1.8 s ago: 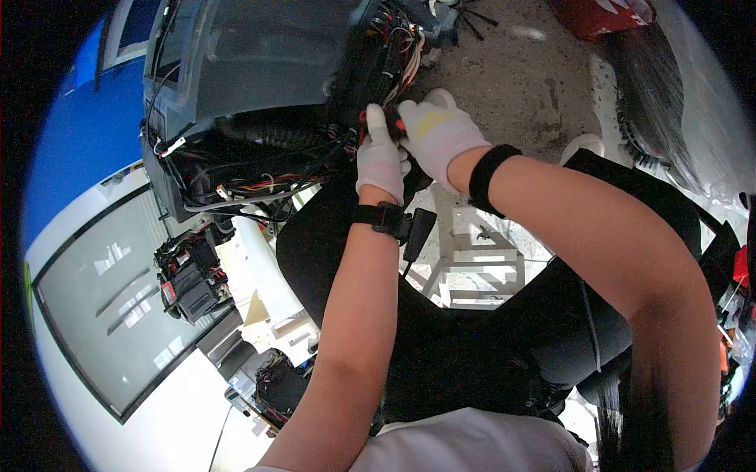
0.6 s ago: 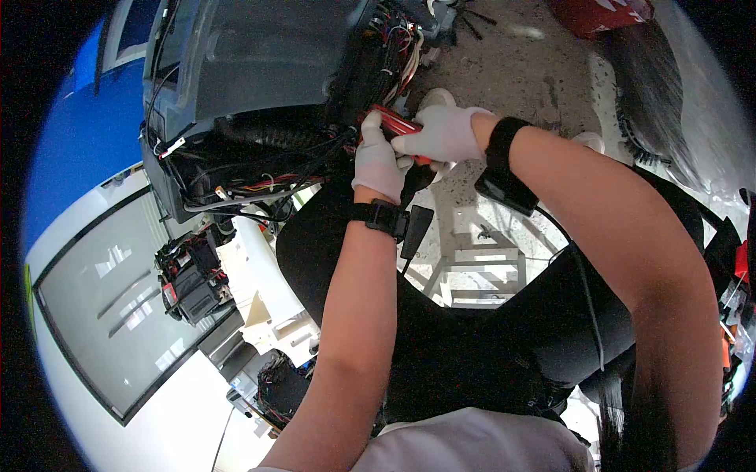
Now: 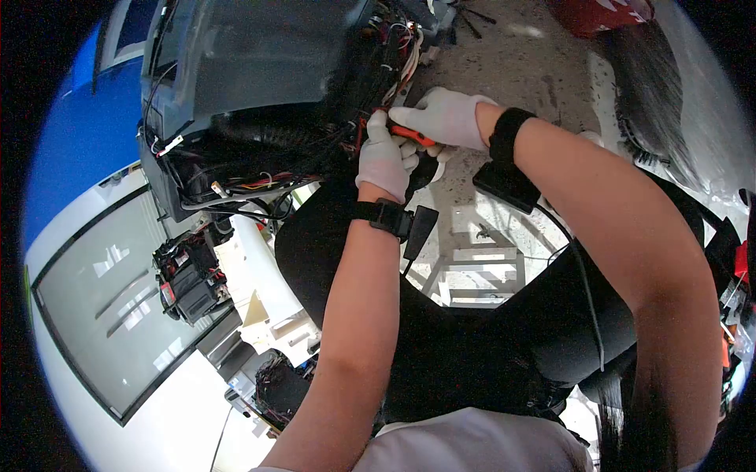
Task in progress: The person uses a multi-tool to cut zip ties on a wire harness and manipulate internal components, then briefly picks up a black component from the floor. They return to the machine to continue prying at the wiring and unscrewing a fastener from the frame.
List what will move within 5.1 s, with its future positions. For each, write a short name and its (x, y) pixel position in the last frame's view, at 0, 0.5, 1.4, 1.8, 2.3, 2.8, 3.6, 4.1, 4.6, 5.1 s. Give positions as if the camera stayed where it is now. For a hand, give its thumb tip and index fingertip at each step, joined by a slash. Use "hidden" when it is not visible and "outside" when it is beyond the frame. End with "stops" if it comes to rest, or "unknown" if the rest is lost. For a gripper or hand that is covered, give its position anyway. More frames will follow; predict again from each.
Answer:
red and black folding hex key multi-tool: (408, 132) (401, 125) (396, 123) (398, 133) (397, 118) (394, 123) (396, 135) (398, 133) (400, 125) (396, 135)
left hand: (374, 108)/(402, 130) (365, 109)/(391, 128) (354, 110)/(394, 128) (371, 114)/(397, 116) (355, 110)/(386, 123) (357, 116)/(388, 104) (363, 114)/(399, 106) (367, 105)/(399, 116) (370, 109)/(396, 119) (365, 109)/(393, 118)
right hand: (391, 126)/(416, 132) (389, 108)/(418, 88) (401, 144)/(411, 122) (403, 164)/(422, 149) (425, 136)/(419, 105) (409, 144)/(419, 123) (387, 126)/(414, 130) (407, 149)/(413, 119) (435, 136)/(426, 110) (413, 153)/(405, 108)

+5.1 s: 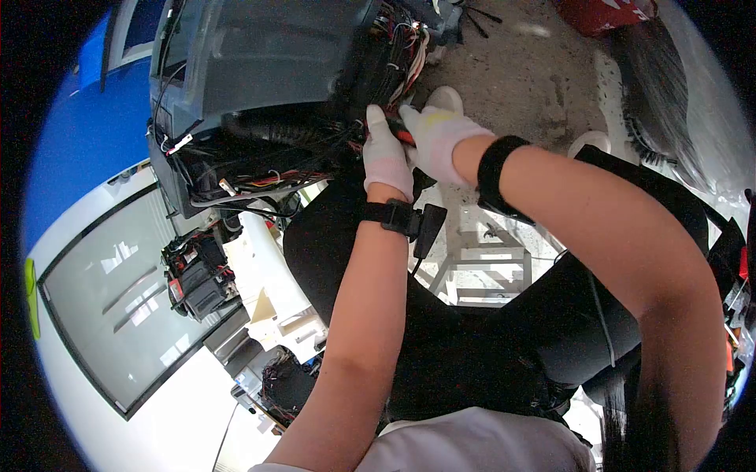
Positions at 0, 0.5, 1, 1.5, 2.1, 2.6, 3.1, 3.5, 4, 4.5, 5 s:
red and black folding hex key multi-tool: (402, 133) (407, 131) (433, 120) (417, 135) (543, 256) (518, 280) (522, 277) (436, 377) (429, 298) (414, 226) (398, 221)
left hand: (370, 108)/(399, 117) (381, 112)/(403, 123) (336, 116)/(369, 109) (295, 123)/(322, 128) (324, 255)/(320, 247) (245, 200)/(255, 185) (361, 240)/(364, 237) (267, 298)/(271, 291) (296, 307)/(319, 273) (357, 202)/(336, 168) (362, 218)/(349, 190)
right hand: (419, 152)/(411, 107) (417, 160)/(431, 128) (456, 145)/(460, 115) (462, 155)/(432, 109) (532, 281)/(534, 235) (508, 289)/(522, 267) (512, 288)/(521, 260) (435, 386)/(432, 369) (390, 290)/(401, 271) (392, 225)/(410, 237) (378, 221)/(398, 231)

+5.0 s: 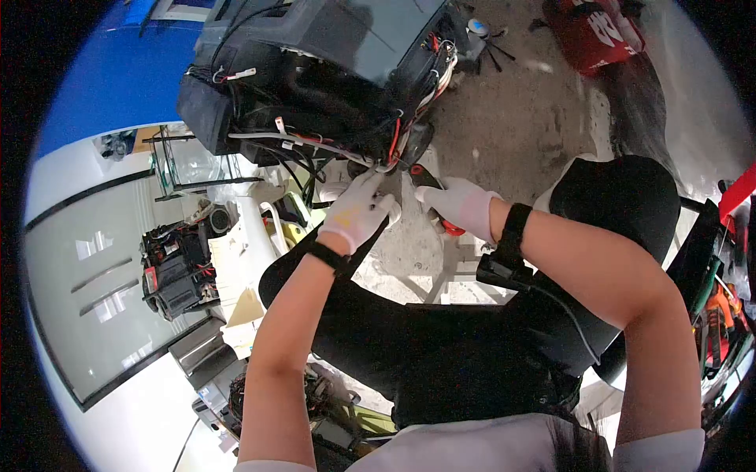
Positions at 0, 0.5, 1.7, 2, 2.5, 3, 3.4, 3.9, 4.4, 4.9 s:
red and black folding hex key multi-tool: (433, 196) (434, 196) (439, 191) (435, 193) (436, 186) (440, 179) (441, 174) (433, 171) (428, 173) (430, 183)
left hand: (391, 198)/(379, 173) (366, 144)/(354, 147) (348, 159)/(343, 160) (352, 154)/(350, 155) (388, 145)/(363, 134) (408, 141)/(380, 121) (410, 140)/(371, 125) (377, 129)/(360, 122) (390, 148)/(352, 127) (395, 170)/(380, 148)
right hand: (416, 193)/(431, 208) (418, 193)/(431, 209) (423, 192)/(431, 203) (417, 195)/(427, 203) (421, 190)/(431, 195) (426, 180)/(432, 192) (426, 173)/(431, 183) (424, 174)/(425, 181) (420, 178)/(422, 182) (415, 189)/(422, 198)

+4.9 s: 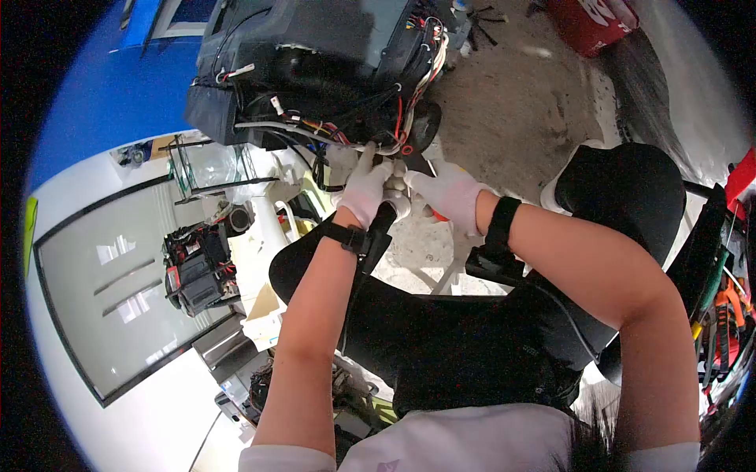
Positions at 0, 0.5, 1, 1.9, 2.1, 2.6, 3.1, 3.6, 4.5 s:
red and black folding hex key multi-tool: (421, 175) (417, 167) (431, 144) (449, 169) (452, 169) (455, 144) (446, 149) (444, 157) (435, 190)
left hand: (389, 164)/(376, 144) (383, 144)/(402, 136) (407, 144)/(411, 116) (459, 178)/(431, 111) (446, 177)/(438, 121) (419, 139)/(418, 129) (449, 162)/(414, 99) (448, 168)/(416, 108) (396, 106)/(406, 100)
right hand: (405, 181)/(416, 189) (422, 195)/(418, 150) (424, 161)/(428, 122) (433, 173)/(441, 163) (441, 176)/(454, 165) (459, 126)/(449, 142) (456, 131)/(437, 148) (443, 144)/(436, 161) (417, 207)/(413, 206)

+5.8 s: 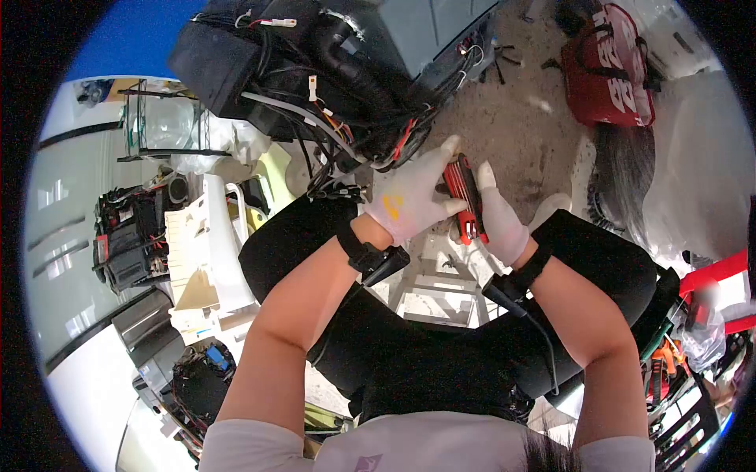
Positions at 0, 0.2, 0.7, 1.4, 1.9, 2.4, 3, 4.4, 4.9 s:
red and black folding hex key multi-tool: (465, 198) (468, 201) (466, 206) (469, 202) (414, 202) (407, 182) (402, 169) (410, 168) (413, 177)
left hand: (460, 206)/(450, 138) (463, 223)/(456, 140) (468, 221)/(455, 139) (450, 185)/(450, 160) (388, 162)/(400, 165) (383, 145)/(389, 141) (383, 142)/(392, 141) (396, 147)/(400, 151) (398, 158)/(394, 156)
right hand: (487, 166)/(444, 193) (489, 162)/(445, 180) (483, 170)/(449, 200) (475, 173)/(452, 208) (404, 209)/(420, 210) (403, 194)/(414, 197) (401, 184)/(406, 182) (403, 181)/(417, 168) (410, 183)/(414, 201)

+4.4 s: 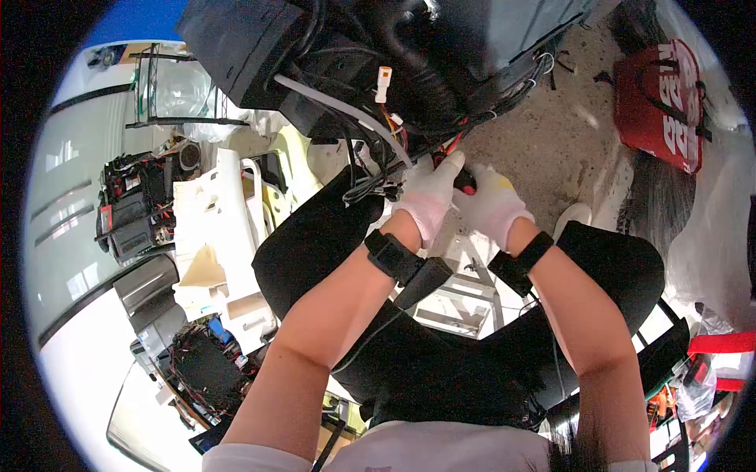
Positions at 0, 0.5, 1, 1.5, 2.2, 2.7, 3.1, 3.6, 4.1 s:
red and black folding hex key multi-tool: (461, 178) (462, 188) (461, 186) (467, 188) (463, 184) (463, 177) (472, 189) (474, 177) (474, 170)
left hand: (452, 154)/(450, 157) (449, 164)/(441, 159) (464, 170)/(453, 167) (465, 169)/(456, 171) (462, 169)/(453, 168) (468, 162)/(466, 164) (462, 159)/(462, 163) (466, 156)/(468, 155) (468, 154)/(469, 149)
right hand: (452, 192)/(467, 178) (460, 198)/(459, 215) (454, 206)/(466, 211) (454, 204)/(473, 203) (452, 201)/(465, 212) (456, 198)/(476, 196) (469, 179)/(461, 200) (467, 185)/(477, 199) (465, 185)/(475, 195)

